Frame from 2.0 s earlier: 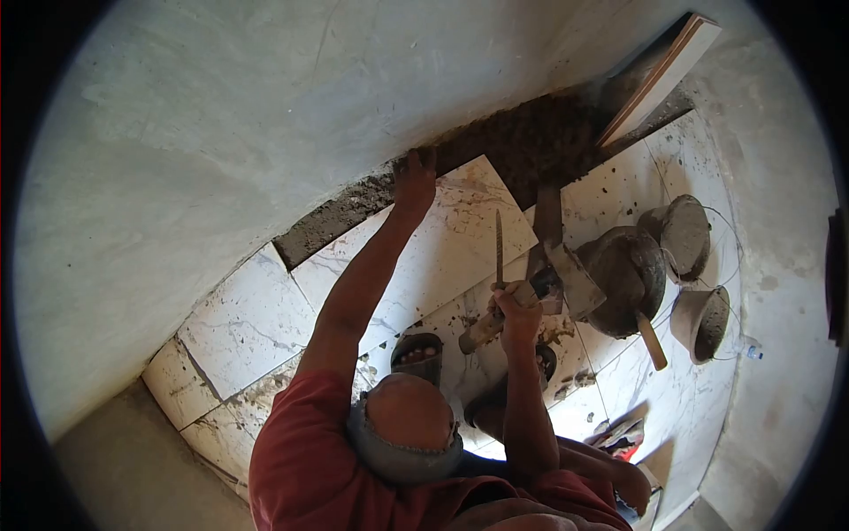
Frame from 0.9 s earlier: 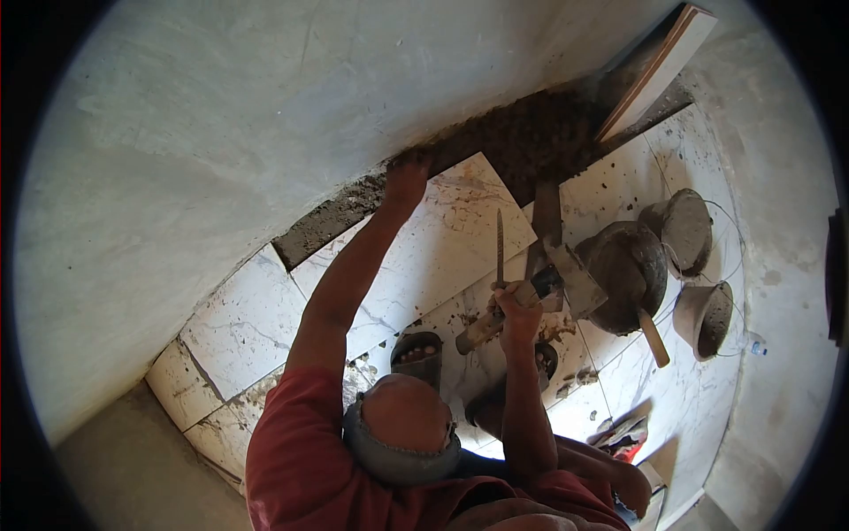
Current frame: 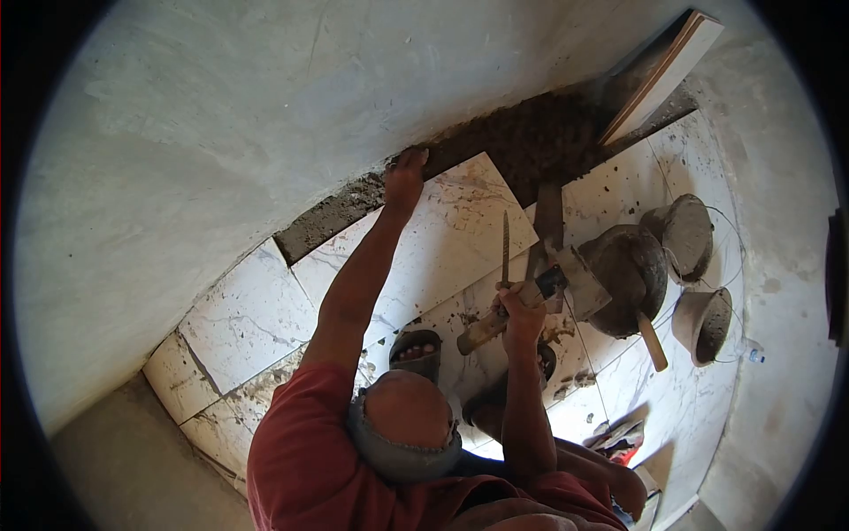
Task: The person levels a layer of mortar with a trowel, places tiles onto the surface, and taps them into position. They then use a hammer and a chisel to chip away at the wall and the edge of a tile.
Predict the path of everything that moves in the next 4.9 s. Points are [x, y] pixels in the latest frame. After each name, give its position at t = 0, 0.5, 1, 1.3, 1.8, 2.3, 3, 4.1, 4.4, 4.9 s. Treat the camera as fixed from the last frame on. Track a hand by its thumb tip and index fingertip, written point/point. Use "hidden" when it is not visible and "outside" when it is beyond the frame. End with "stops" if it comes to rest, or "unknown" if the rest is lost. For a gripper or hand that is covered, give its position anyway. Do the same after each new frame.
wooden-handled hatchet hammer: [539, 288] [532, 288] [566, 285] [561, 280] [544, 261] [551, 274] [544, 240] [549, 249] [526, 219] [585, 260]
thin metal chisel: [505, 250] [495, 250] [517, 229] [515, 232] [481, 214] [466, 177] [477, 161] stops
left hand: [420, 159]/[423, 153] [417, 159]/[423, 152] [515, 280]/[520, 272] [500, 270]/[509, 268] [475, 187]/[483, 185] [452, 151]/[457, 148] [456, 142]/[460, 139] [454, 137]/[461, 138] [451, 137]/[461, 137] [448, 143]/[454, 142]
right hand: [504, 289]/[509, 289] [496, 288]/[503, 291] [518, 281]/[530, 278] [521, 280]/[531, 276] [518, 256]/[513, 261] [532, 275]/[536, 268] [524, 232]/[517, 232] [529, 234]/[517, 241] [532, 221]/[513, 229] [549, 231]/[534, 235]

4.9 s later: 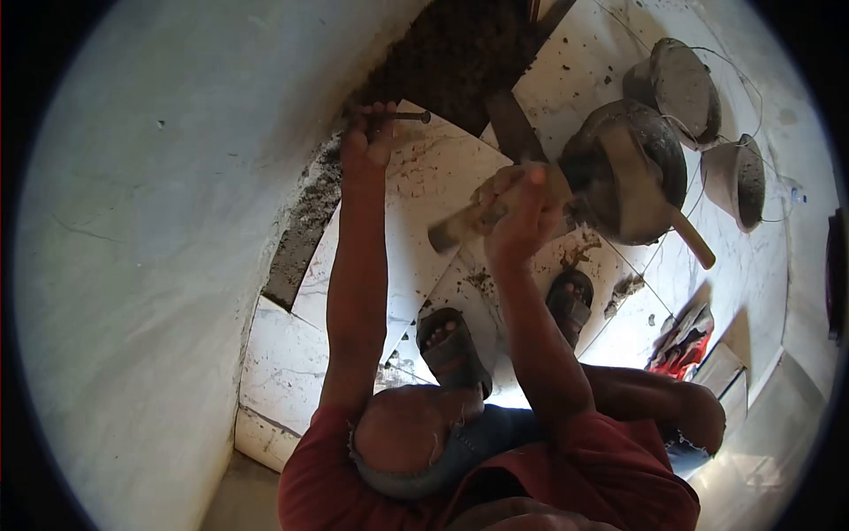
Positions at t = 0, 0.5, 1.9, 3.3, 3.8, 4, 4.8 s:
wooden-handled hatchet hammer: [564, 186] [456, 159] [439, 162] [447, 196] [386, 152] [436, 177] [441, 150]
thin metal chisel: [391, 115] [390, 113] [380, 112] [389, 116] [374, 120] [374, 109] [370, 106]
right hand: [499, 172]/[485, 181] [461, 161]/[458, 169] [444, 169]/[443, 173] [428, 204]/[432, 213] [379, 176]/[389, 184] [408, 199]/[417, 199] [433, 174]/[444, 164]

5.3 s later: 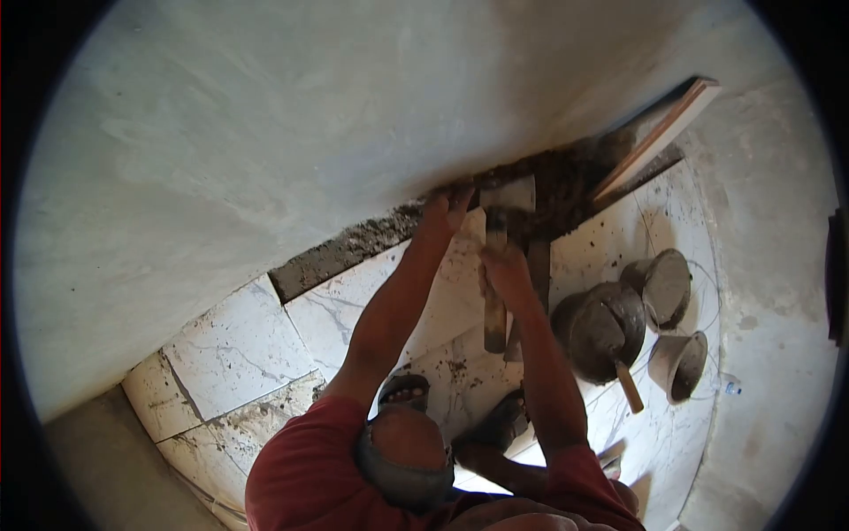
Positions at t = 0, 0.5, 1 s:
wooden-handled hatchet hammer: [496, 239] [492, 233] [577, 353]
thin metal chisel: [454, 196] [450, 196] [440, 213]
left hand: [457, 187]/[461, 177] [449, 185]/[455, 177] [432, 188]/[434, 188]
right hand: [482, 250]/[483, 255] [474, 244]/[480, 247] [568, 369]/[579, 354]

